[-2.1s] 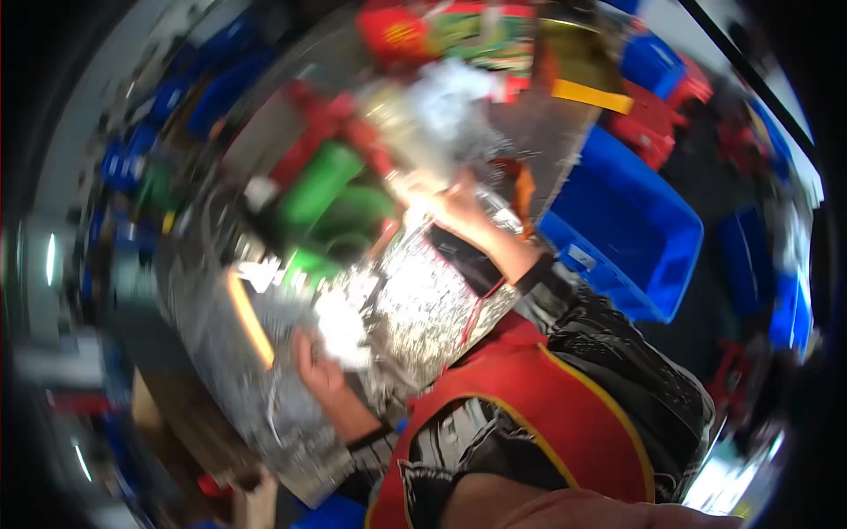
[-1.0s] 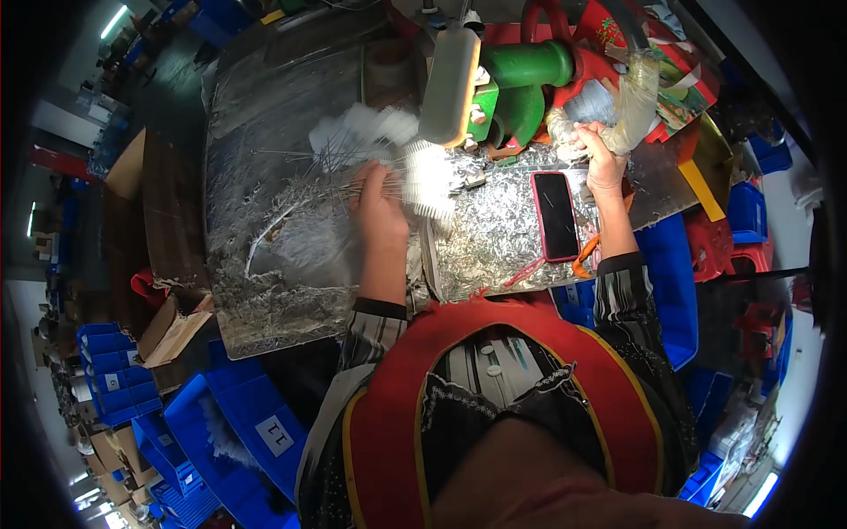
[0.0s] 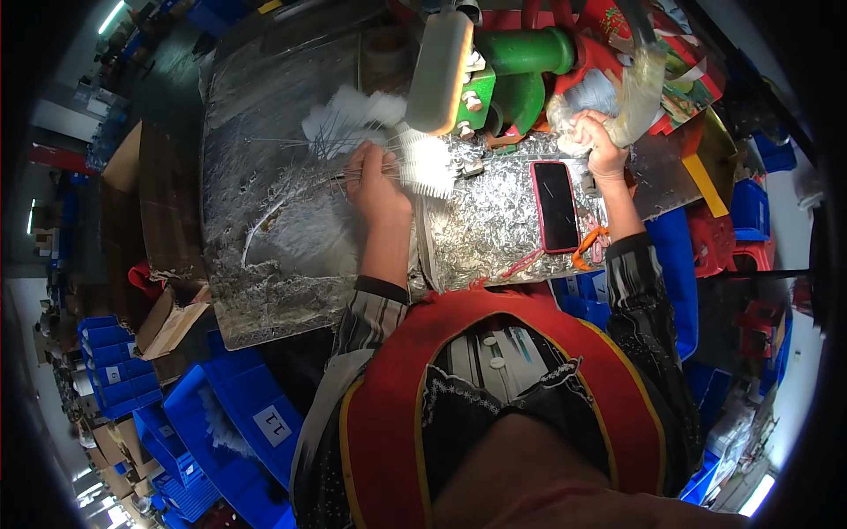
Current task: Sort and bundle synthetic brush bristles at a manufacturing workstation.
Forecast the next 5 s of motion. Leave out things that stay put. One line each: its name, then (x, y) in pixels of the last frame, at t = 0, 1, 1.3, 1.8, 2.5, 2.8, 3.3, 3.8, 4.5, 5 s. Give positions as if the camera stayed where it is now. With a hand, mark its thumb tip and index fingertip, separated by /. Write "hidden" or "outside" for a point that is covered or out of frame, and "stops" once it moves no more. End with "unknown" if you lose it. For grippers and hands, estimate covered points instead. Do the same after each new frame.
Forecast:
bunch of white wire-stem brushes: (410, 159) (407, 160) (410, 156) (403, 150) (401, 153) (405, 153) (408, 152) (403, 145) (391, 135) (392, 132)
red handwheel with wrapped crank handle: (646, 73) (633, 46) (634, 40) (638, 54) (632, 37) (634, 39) (630, 27) (641, 60) (643, 58) (636, 39)
right hand: (592, 117)/(595, 134) (599, 113)/(603, 132) (607, 98)/(614, 123) (603, 105)/(607, 128) (605, 98)/(614, 124) (606, 100)/(614, 126) (613, 85)/(627, 110) (592, 118)/(599, 139) (598, 115)/(598, 131) (606, 104)/(616, 128)

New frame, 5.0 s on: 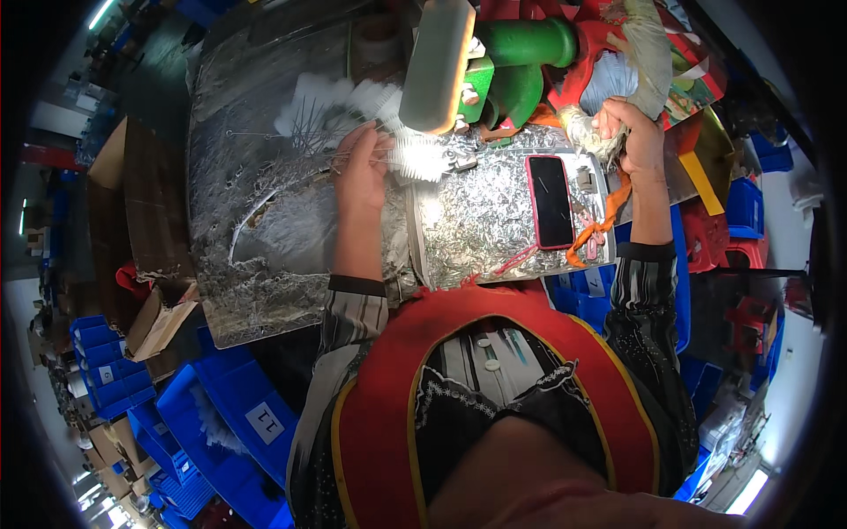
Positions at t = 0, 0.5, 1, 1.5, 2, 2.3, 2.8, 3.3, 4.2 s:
bunch of white wire-stem brushes: (384, 122) (369, 116) (365, 110) (357, 106) (348, 104) (348, 104) (343, 106) (333, 113) (325, 130)
red handwheel with wrapped crank handle: (646, 37) (640, 23) (642, 36) (646, 24) (648, 44) (642, 24) (647, 52) (643, 27) (644, 62)
left hand: (372, 133)/(371, 126) (364, 131)/(363, 126) (385, 135)/(376, 123) (377, 125)/(366, 117) (388, 122)/(371, 110) (381, 118)/(366, 110) (372, 118)/(363, 114) (347, 121)/(345, 117) (339, 140)/(346, 135)
right hand: (610, 101)/(620, 126) (617, 79)/(626, 104) (607, 101)/(614, 126) (622, 79)/(638, 110) (603, 108)/(608, 132) (621, 79)/(636, 111) (598, 109)/(600, 129) (622, 81)/(636, 112) (590, 112)/(586, 116)

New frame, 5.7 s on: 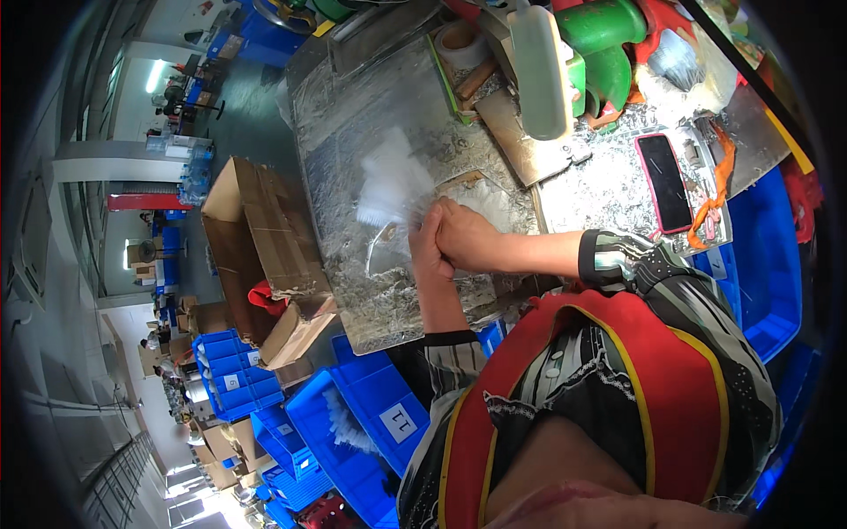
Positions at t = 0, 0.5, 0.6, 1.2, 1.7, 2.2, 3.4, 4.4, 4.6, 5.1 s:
bunch of white wire-stem brushes: (394, 188) (367, 240) (388, 248) (395, 239) (395, 258) (544, 259) (676, 32) (707, 21) stops
left hand: (436, 208)/(430, 199) (416, 227)/(412, 224) (442, 226)/(436, 223) (442, 237)/(437, 236) (453, 247)/(447, 245) (527, 275)/(511, 253) (520, 235)/(520, 228) (526, 235)/(527, 229) stops
right hand: (444, 249)/(442, 226) (413, 250)/(406, 198) (417, 257)/(405, 200) (472, 235)/(452, 189) (490, 273)/(509, 262) (534, 298)/(523, 255) (677, 66)/(682, 70) (650, 221)/(668, 219) stops

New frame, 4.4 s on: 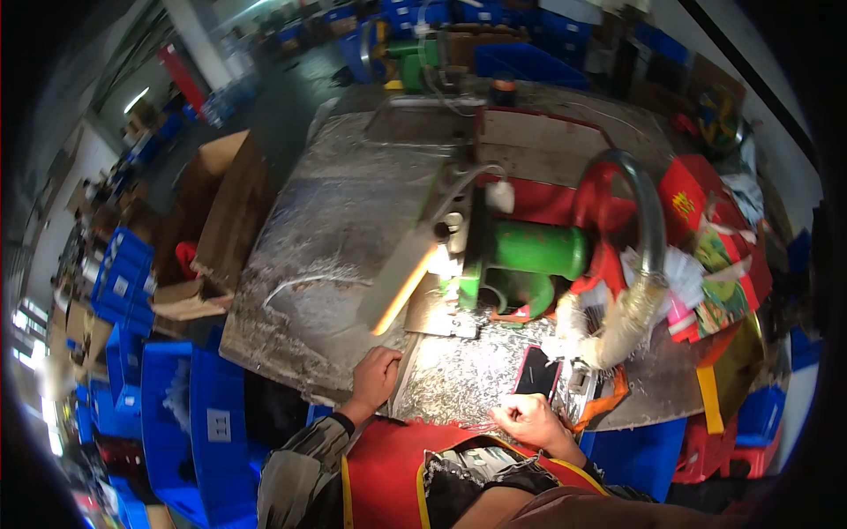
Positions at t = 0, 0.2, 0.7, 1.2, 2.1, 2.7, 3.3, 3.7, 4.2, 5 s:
blue plastic bin labeled 11: (196, 426) (196, 426) (196, 426) (196, 426) (196, 426) (148, 412) (162, 428) (181, 433) stops
left hand: (394, 360)/(397, 356) (396, 362)/(400, 357) (396, 358)/(400, 353) (399, 356)/(404, 352) (220, 424)/(215, 420) (213, 442)/(202, 436) (211, 456)/(208, 452) (241, 455)/(241, 449) (244, 466)/(236, 455) (237, 483)/(236, 482)
right hand: (494, 412)/(512, 418) (494, 412)/(512, 416) (494, 414)/(509, 418) (470, 415)/(487, 420) (428, 395)/(448, 392) (334, 371)/(345, 368) (236, 380)/(238, 373) (249, 370)/(249, 363) (227, 392)/(226, 385) (231, 393)/(229, 386)

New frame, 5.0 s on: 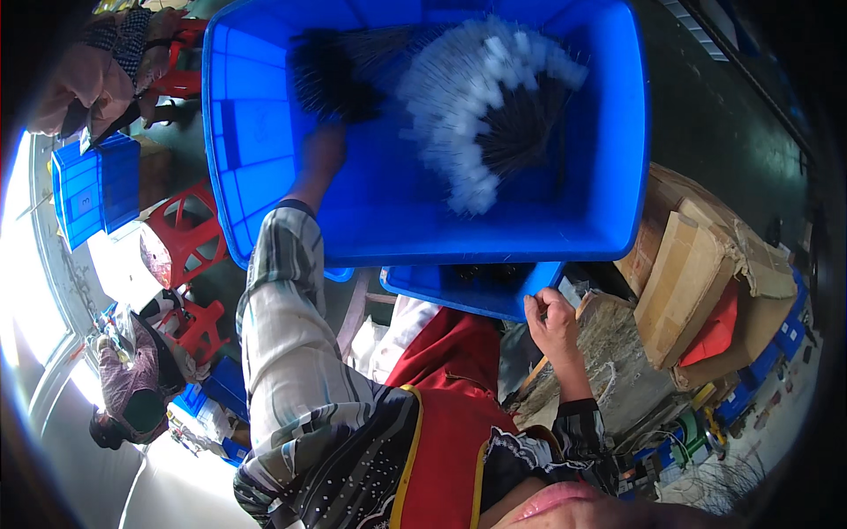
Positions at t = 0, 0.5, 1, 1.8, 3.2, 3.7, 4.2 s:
blue plastic bin labeled 11: (426, 132) (426, 132) (431, 120) (429, 126) (448, 122) (476, 116) (521, 170)
bunch of black wire-stem brushes: (341, 73) (341, 73) (341, 73) (338, 66) (343, 112) (349, 141) (612, 442)
left hand: (338, 142)/(338, 136) (323, 135)/(317, 134) (276, 228)/(275, 218) (387, 94)/(391, 40) (364, 75)/(355, 68) (384, 114)/(385, 84) (560, 444)/(584, 446)
right hand: (529, 298)/(541, 309) (523, 307)/(532, 319) (559, 241)/(542, 254) (544, 239)/(538, 241) (548, 240)/(545, 245) (554, 245)/(543, 257) (620, 407)/(574, 398)

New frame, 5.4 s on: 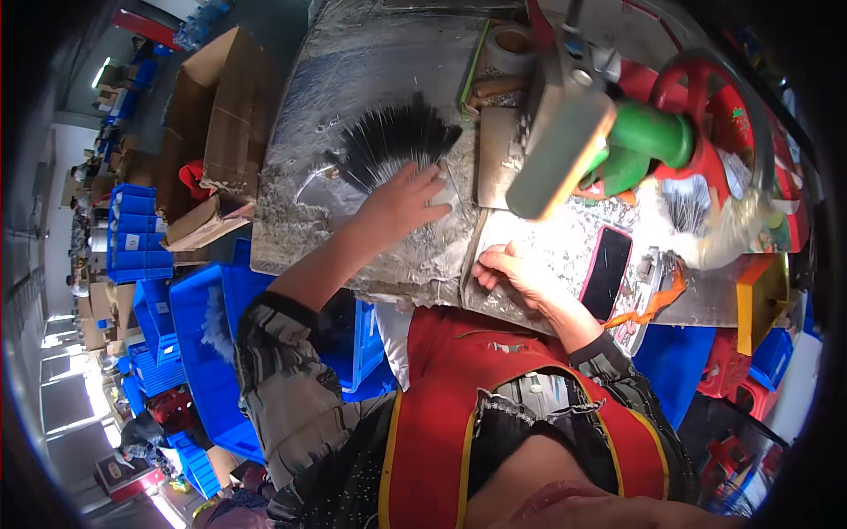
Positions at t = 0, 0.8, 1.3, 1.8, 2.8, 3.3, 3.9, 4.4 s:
bunch of black wire-stem brushes: (394, 152) (402, 169) (402, 169) (402, 169) (394, 127) (412, 136) (408, 133) (401, 138)
right hand: (485, 253)/(479, 269) (520, 291)/(518, 306) (513, 279)/(508, 295) (450, 220)/(454, 239) (416, 159)/(423, 150) (455, 152)/(469, 138) (416, 159)/(433, 156) (403, 177)/(411, 166)

